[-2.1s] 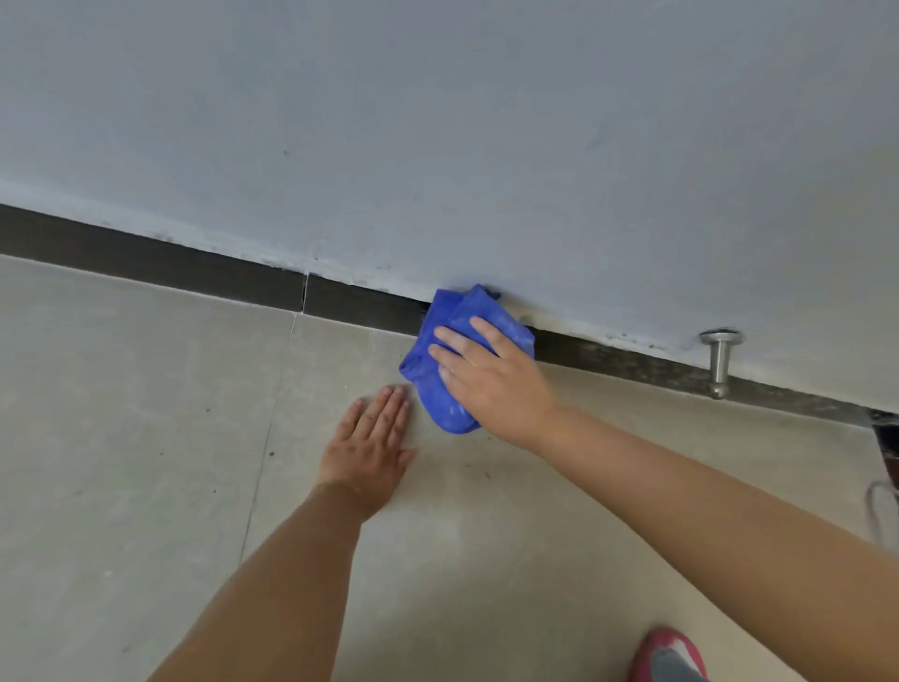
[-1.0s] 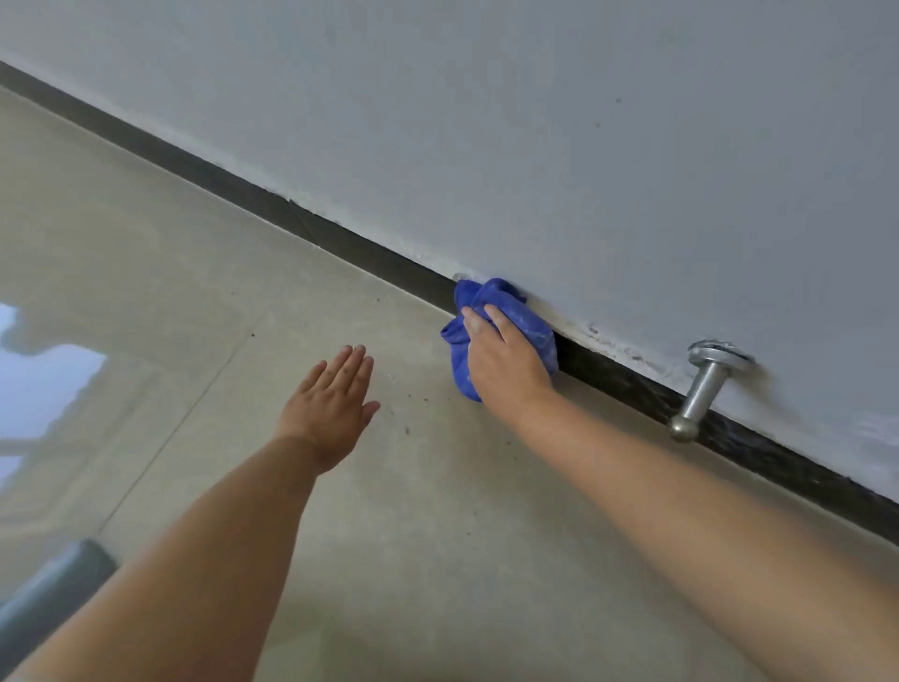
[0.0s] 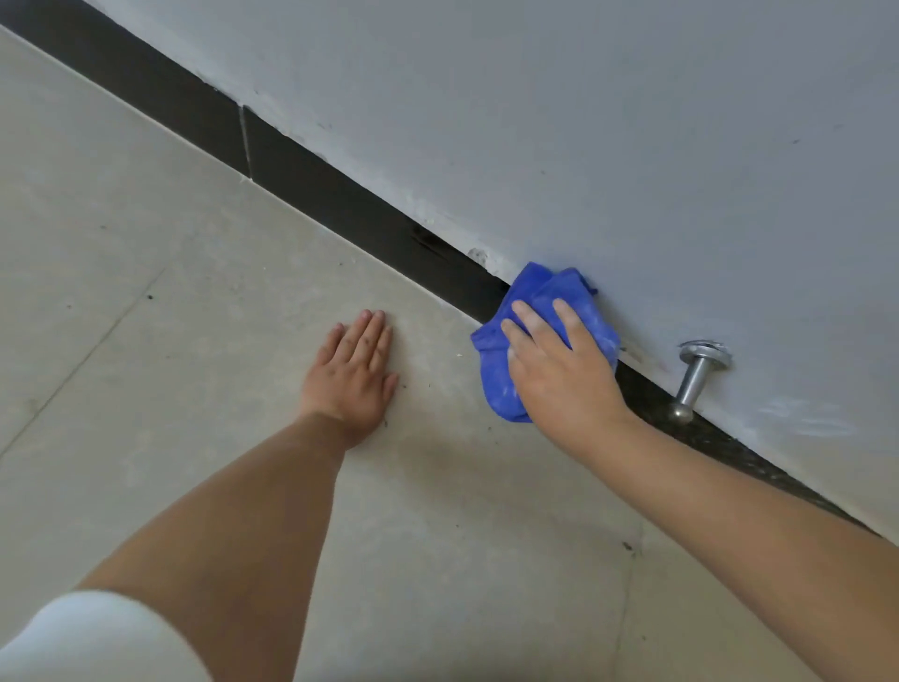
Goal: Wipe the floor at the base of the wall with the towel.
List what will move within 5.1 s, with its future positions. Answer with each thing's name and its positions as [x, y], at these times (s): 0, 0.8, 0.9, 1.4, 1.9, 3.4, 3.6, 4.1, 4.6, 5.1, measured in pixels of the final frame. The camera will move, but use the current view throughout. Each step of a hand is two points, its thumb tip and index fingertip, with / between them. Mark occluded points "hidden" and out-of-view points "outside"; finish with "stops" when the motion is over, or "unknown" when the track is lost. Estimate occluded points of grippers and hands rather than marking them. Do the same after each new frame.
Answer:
blue towel: [544, 337] [572, 404] [553, 402] [550, 357] [654, 447] [600, 389] [625, 406] [741, 517] [663, 435] [737, 474]
left hand: [396, 371]/[391, 308] [391, 371]/[385, 315] [395, 378]/[390, 321] [432, 389]/[425, 330] [519, 431]/[497, 373] [495, 438]/[487, 385] [491, 432]/[483, 378] [599, 477]/[601, 425] [601, 501]/[547, 479] [623, 513]/[554, 486]
right hand: [532, 386]/[518, 342] [564, 456]/[559, 403] [558, 463]/[551, 426] [532, 385]/[532, 335] [659, 487]/[656, 457] [588, 403]/[558, 373] [602, 434]/[591, 398] [757, 537]/[724, 512] [651, 478]/[645, 445] [737, 502]/[706, 469]

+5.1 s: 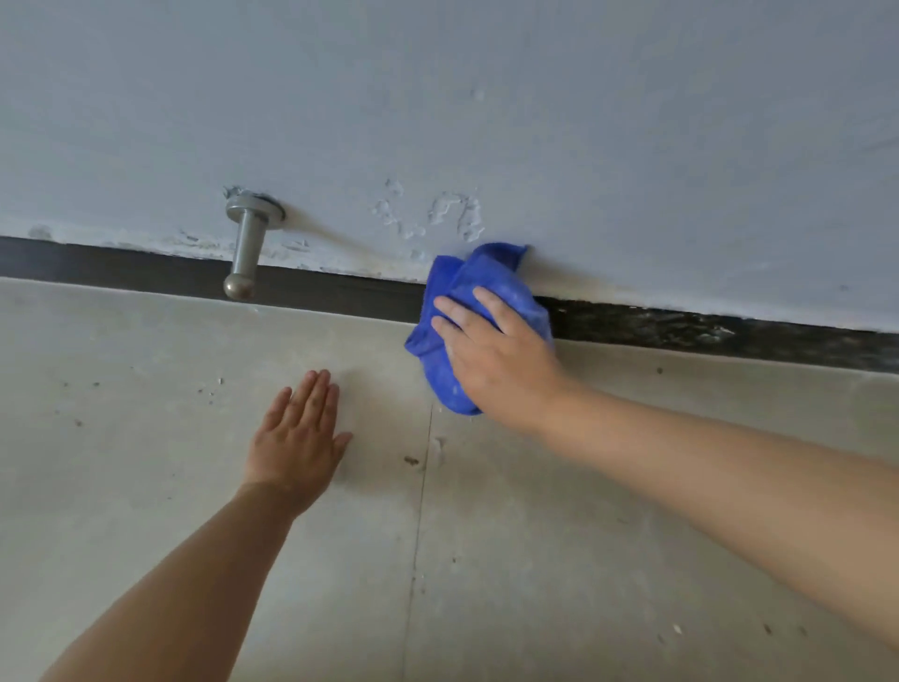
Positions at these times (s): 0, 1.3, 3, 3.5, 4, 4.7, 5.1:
blue towel: [478, 323] [601, 346] [569, 331] [531, 348] [567, 331] [623, 335] [724, 352]
left hand: [368, 421]/[327, 423] [436, 394]/[422, 347] [434, 413]/[413, 365] [449, 444]/[422, 390] [433, 421]/[413, 374] [498, 404]/[482, 353] [521, 417]/[500, 362]
right hand: [464, 355]/[460, 334] [615, 407]/[609, 391] [567, 354]/[547, 316] [520, 394]/[516, 378] [553, 392]/[542, 380] [617, 392]/[615, 373] [728, 411]/[710, 378]

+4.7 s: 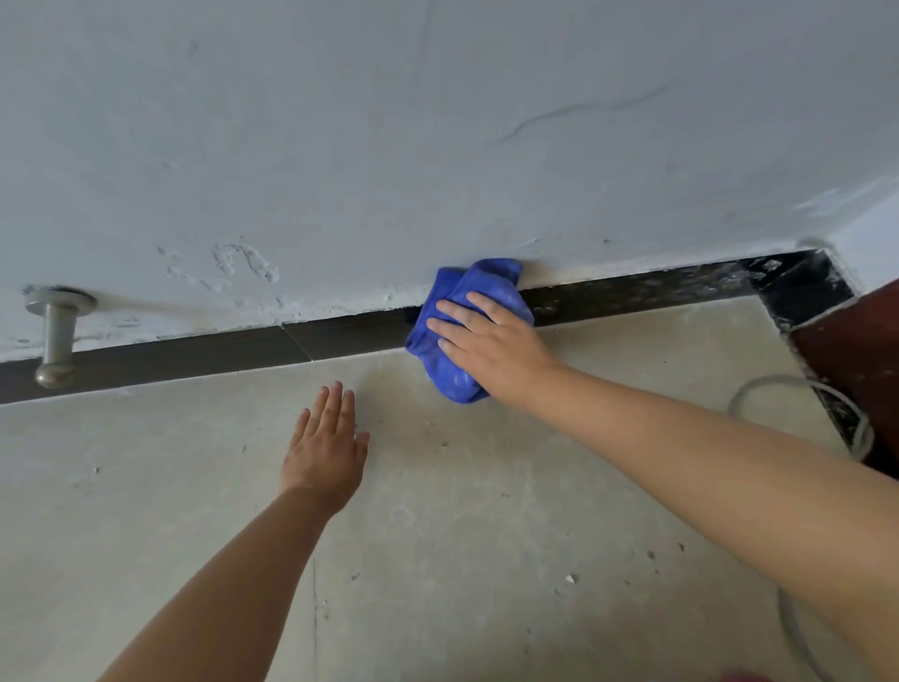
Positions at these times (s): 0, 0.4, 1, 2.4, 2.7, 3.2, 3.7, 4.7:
blue towel: [469, 326] [558, 319] [510, 319] [636, 312] [700, 328] [628, 308] [746, 306] [767, 331]
left hand: [363, 420]/[343, 376] [389, 425]/[363, 380] [419, 437]/[381, 391] [454, 430]/[423, 372] [460, 429]/[429, 377] [450, 440]/[424, 382] unknown
right hand: [478, 379]/[472, 362] [578, 370]/[553, 345] [521, 382]/[500, 360] [660, 370]/[634, 347] [704, 355]/[698, 352] [653, 366]/[625, 343] [750, 337]/[717, 308] [780, 367]/[768, 360]

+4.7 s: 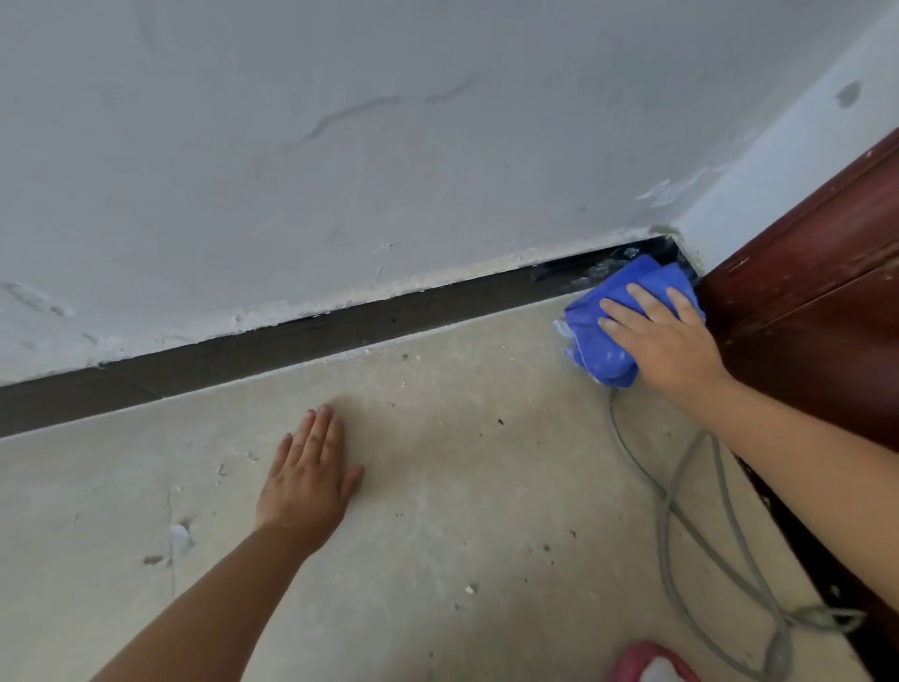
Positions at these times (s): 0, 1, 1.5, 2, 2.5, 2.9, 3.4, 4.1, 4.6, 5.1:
blue towel: [629, 315] [584, 304] [618, 301] [582, 287] [633, 279] [622, 296] [609, 302] [613, 301] [602, 304] [614, 341]
left hand: [372, 457]/[334, 393] [473, 369]/[452, 322] [503, 376]/[467, 336] [481, 364]/[453, 374] [483, 364]/[450, 363] [478, 362]/[452, 348] [480, 366]/[448, 358] stops
right hand: [641, 349]/[634, 342] [590, 322]/[568, 320] [622, 320]/[606, 315] [576, 317]/[572, 317] [629, 340]/[603, 314] [626, 322]/[617, 307] [611, 312]/[604, 279] [615, 310]/[610, 278] [609, 295]/[602, 278] [627, 409]/[614, 360]

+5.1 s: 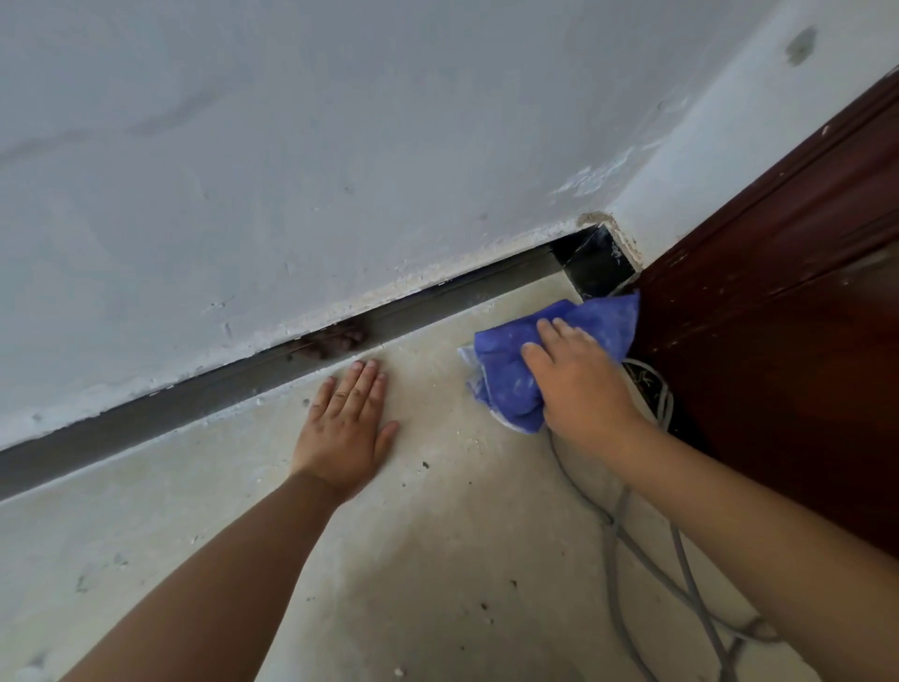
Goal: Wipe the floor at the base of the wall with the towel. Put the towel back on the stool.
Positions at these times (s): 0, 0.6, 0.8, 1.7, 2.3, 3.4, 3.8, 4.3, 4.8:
blue towel: [548, 354] [523, 318] [534, 328] [533, 325] [467, 344] [563, 400] hidden hidden hidden
left hand: [397, 403]/[363, 388] [402, 413]/[366, 397] [399, 412]/[364, 397] [399, 415]/[363, 401] [401, 421]/[366, 413] [431, 405]/[412, 282] unknown
right hand: [565, 433]/[549, 376] [519, 333]/[504, 291] [533, 338]/[514, 305] [566, 375]/[544, 339] [475, 357]/[466, 338] [589, 539]/[579, 411] unknown

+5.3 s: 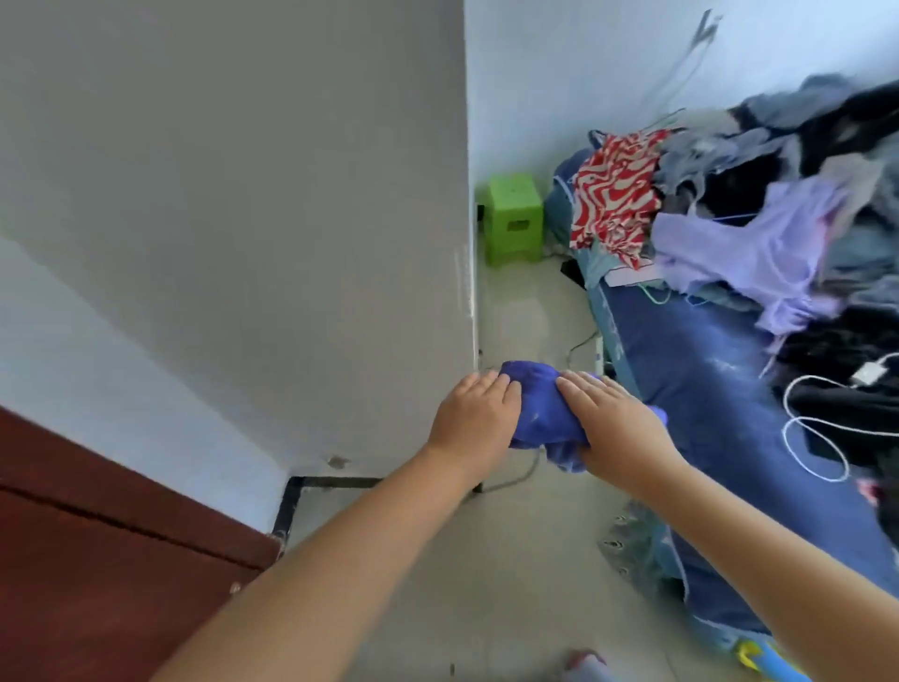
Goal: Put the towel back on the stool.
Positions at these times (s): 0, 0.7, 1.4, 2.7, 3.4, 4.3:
blue towel: [551, 411] [668, 236] [574, 144] [517, 171] [515, 195] [513, 189]
left hand: [486, 477]/[496, 430] [644, 239]/[643, 208] [552, 167]/[542, 145] [505, 169]/[501, 171] [504, 193]/[500, 199] [506, 193]/[502, 190]
right hand: [584, 490]/[571, 416] [674, 241]/[665, 223] [577, 152]/[575, 139] [520, 174]/[519, 171] [523, 191]/[530, 195] [517, 192]/[516, 190]

